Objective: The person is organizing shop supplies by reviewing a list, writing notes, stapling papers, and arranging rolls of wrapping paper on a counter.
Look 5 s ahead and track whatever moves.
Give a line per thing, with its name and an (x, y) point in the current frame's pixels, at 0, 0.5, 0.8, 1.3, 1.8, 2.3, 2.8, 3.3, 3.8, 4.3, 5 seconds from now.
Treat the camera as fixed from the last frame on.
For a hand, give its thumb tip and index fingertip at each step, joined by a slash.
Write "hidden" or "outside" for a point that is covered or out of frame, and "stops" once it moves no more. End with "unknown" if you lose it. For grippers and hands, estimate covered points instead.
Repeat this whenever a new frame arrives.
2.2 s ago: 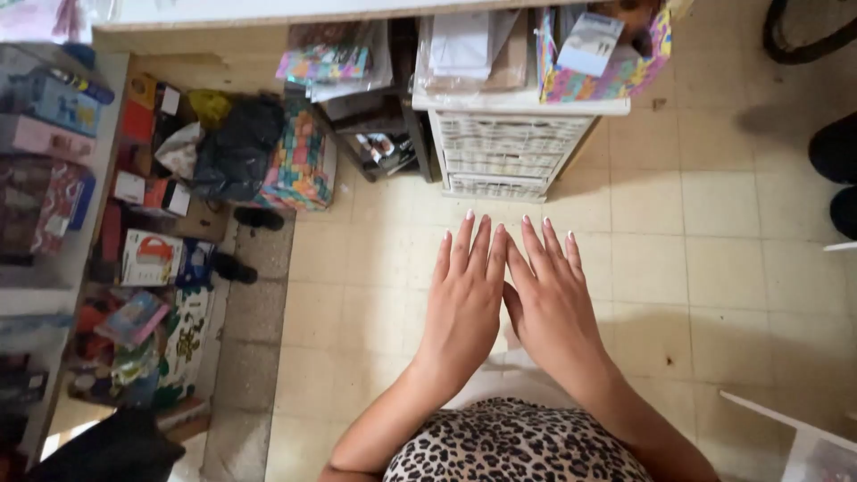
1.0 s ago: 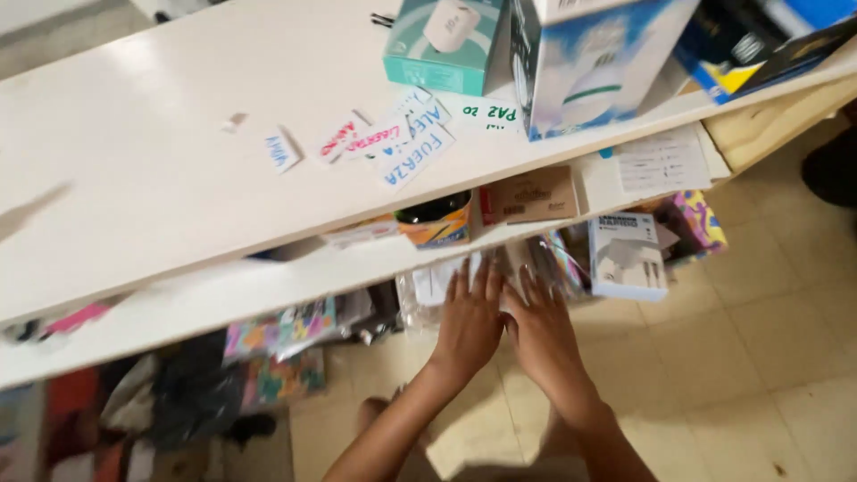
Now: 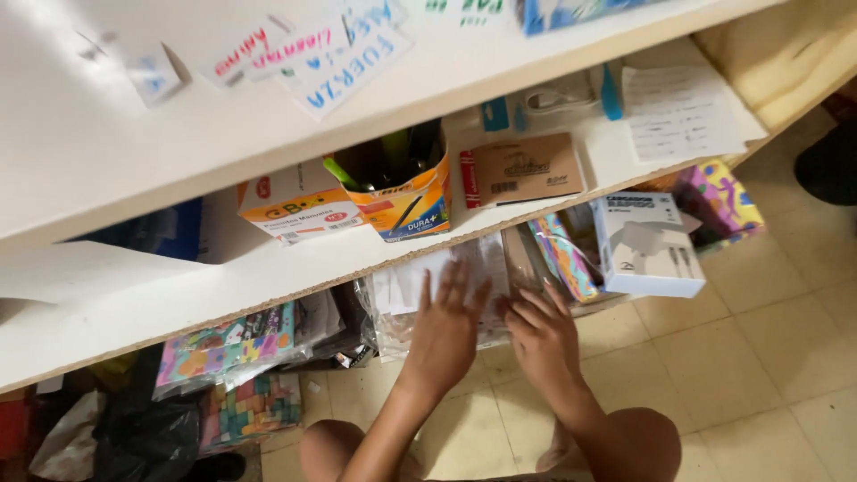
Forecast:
handwritten paper list with taped edges: hidden (600, 425) (620, 331) hidden hidden hidden hidden hidden hidden hidden hidden
left hand: (461, 322)/(491, 283) (488, 478)/(603, 372) unknown
right hand: (508, 321)/(501, 313) (597, 386)/(599, 328) (770, 345)/(782, 289) unknown

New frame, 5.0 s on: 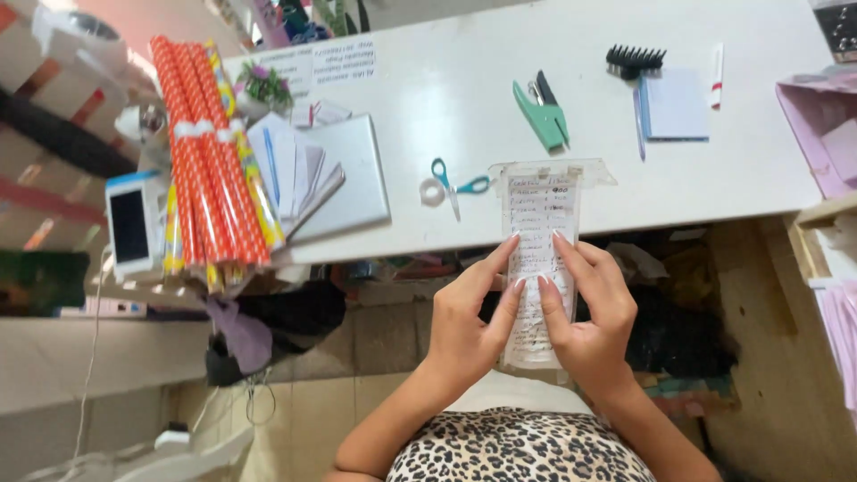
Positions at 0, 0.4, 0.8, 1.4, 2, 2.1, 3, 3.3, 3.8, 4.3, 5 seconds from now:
handwritten paper list with taped edges: (538, 265) (502, 172) (491, 153) (481, 156) (493, 162) (491, 164) (444, 152) (429, 155) (422, 154) (429, 157) (431, 155)
green and black stapler: (544, 114) (544, 114) (544, 114) (544, 114) (544, 114) (544, 114) (481, 99) (431, 99) (438, 80) stops
small teal-handled scissors: (454, 189) (454, 189) (454, 189) (411, 177) (393, 186) stops
small roll of clear tape: (433, 193) (433, 193) (433, 193) (407, 197) (390, 204) (397, 208) stops
left hand: (519, 283)/(517, 235) (481, 161)/(479, 121) (477, 145)/(475, 119) (453, 133)/(456, 117) (426, 132)/(433, 111) (444, 129)/(450, 105) (444, 147)/(433, 120) (418, 148)/(410, 120) (406, 151)/(411, 134) (411, 136)/(411, 112) (414, 139)/(413, 115)
right hand: (547, 275)/(557, 237) (500, 155)/(507, 121) (489, 144)/(490, 117) (486, 154)/(491, 125) (498, 146)/(495, 125) (492, 142)/(490, 126) (480, 102)/(484, 66) (434, 96)/(431, 71) (417, 129)/(411, 109) (425, 140)/(422, 123) (427, 135)/(421, 116)

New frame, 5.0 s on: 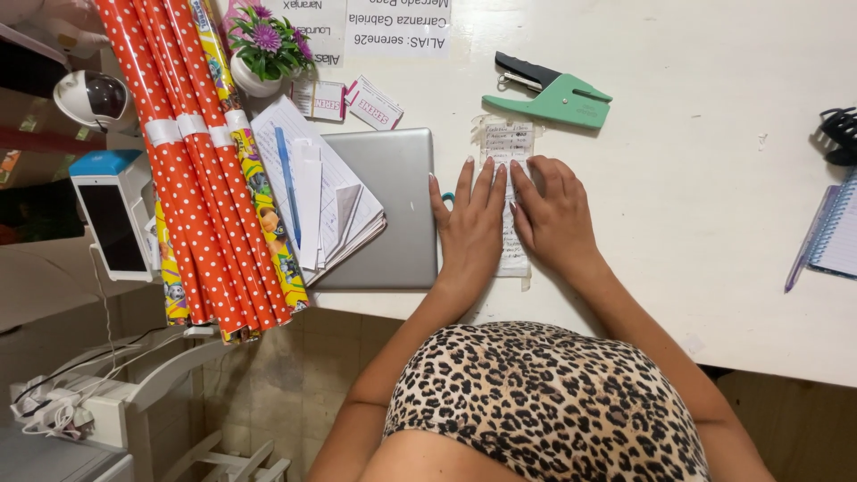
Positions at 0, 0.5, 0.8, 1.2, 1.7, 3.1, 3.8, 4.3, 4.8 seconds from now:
handwritten paper list with taped edges: (509, 198) (508, 197) (507, 199) (487, 217) stops
left hand: (496, 205)/(504, 172) (496, 207)/(505, 177) (505, 218)/(512, 179) (590, 283)/(619, 261) (610, 337)/(642, 311) outside outside outside outside
right hand: (516, 202)/(514, 165) (520, 207)/(526, 168) (520, 225)/(539, 178) (586, 275)/(599, 230) (621, 342)/(681, 323) outside outside outside outside

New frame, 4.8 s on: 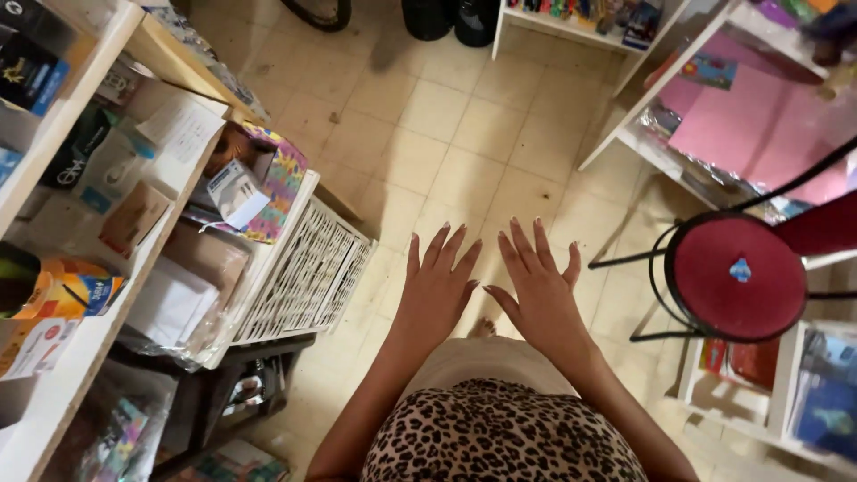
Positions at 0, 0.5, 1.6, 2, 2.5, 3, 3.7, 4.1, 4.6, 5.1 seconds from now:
left hand: (476, 281)/(480, 245) (481, 240)/(481, 200) outside outside outside outside outside outside outside outside
right hand: (483, 287)/(499, 238) (487, 242)/(490, 194) outside outside outside outside outside outside outside outside

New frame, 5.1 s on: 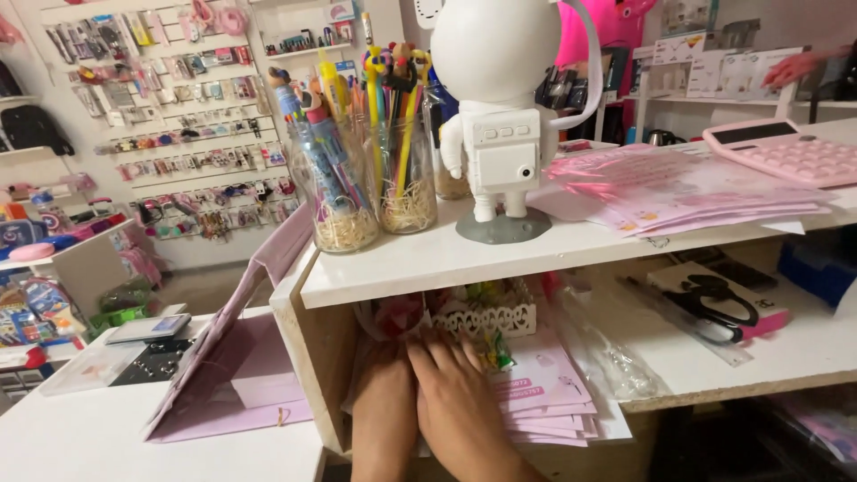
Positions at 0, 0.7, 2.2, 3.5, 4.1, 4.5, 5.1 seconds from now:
right hand: (422, 377)/(408, 342) (414, 386)/(400, 363) unknown

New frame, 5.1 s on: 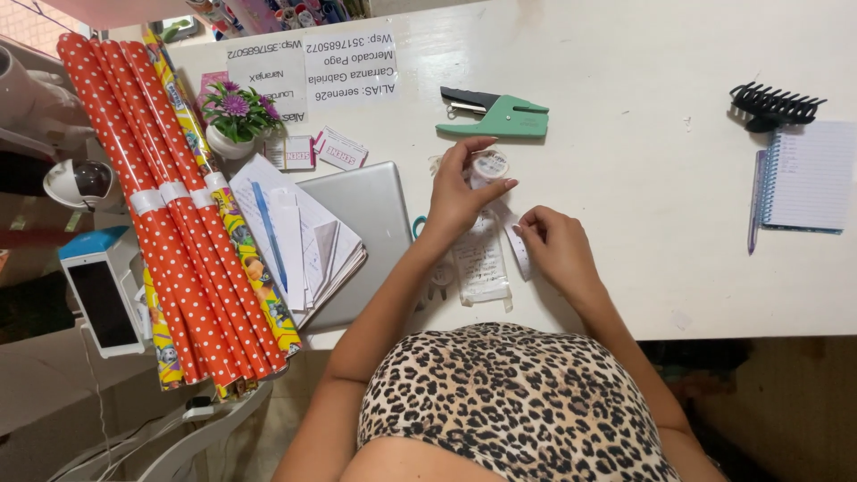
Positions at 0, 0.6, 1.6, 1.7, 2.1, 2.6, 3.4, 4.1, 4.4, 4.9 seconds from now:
roll of white labels: (490, 169) (498, 163) (500, 153) stops
blue ballpoint pen: (269, 234) (269, 234) (269, 234) (269, 234) (269, 234) (267, 218) (536, 225) (582, 253) (576, 244) (567, 249)
left hand: (516, 182)/(491, 141) (512, 207)/(519, 183) (366, 267)/(361, 245) (327, 283)/(318, 261) (238, 291)/(231, 282) (239, 271)/(244, 275) (434, 275)/(437, 256) (506, 230)/(525, 206) (522, 239)/(526, 203) (520, 236)/(524, 204)
right hand: (520, 231)/(519, 230) (527, 225)/(545, 210) (409, 257)/(406, 237) (379, 272)/(370, 250) (282, 281)/(264, 268) (269, 270)/(260, 262) (470, 244)/(479, 249) (541, 216)/(528, 204) (533, 207)/(523, 194) (527, 206)/(520, 196)

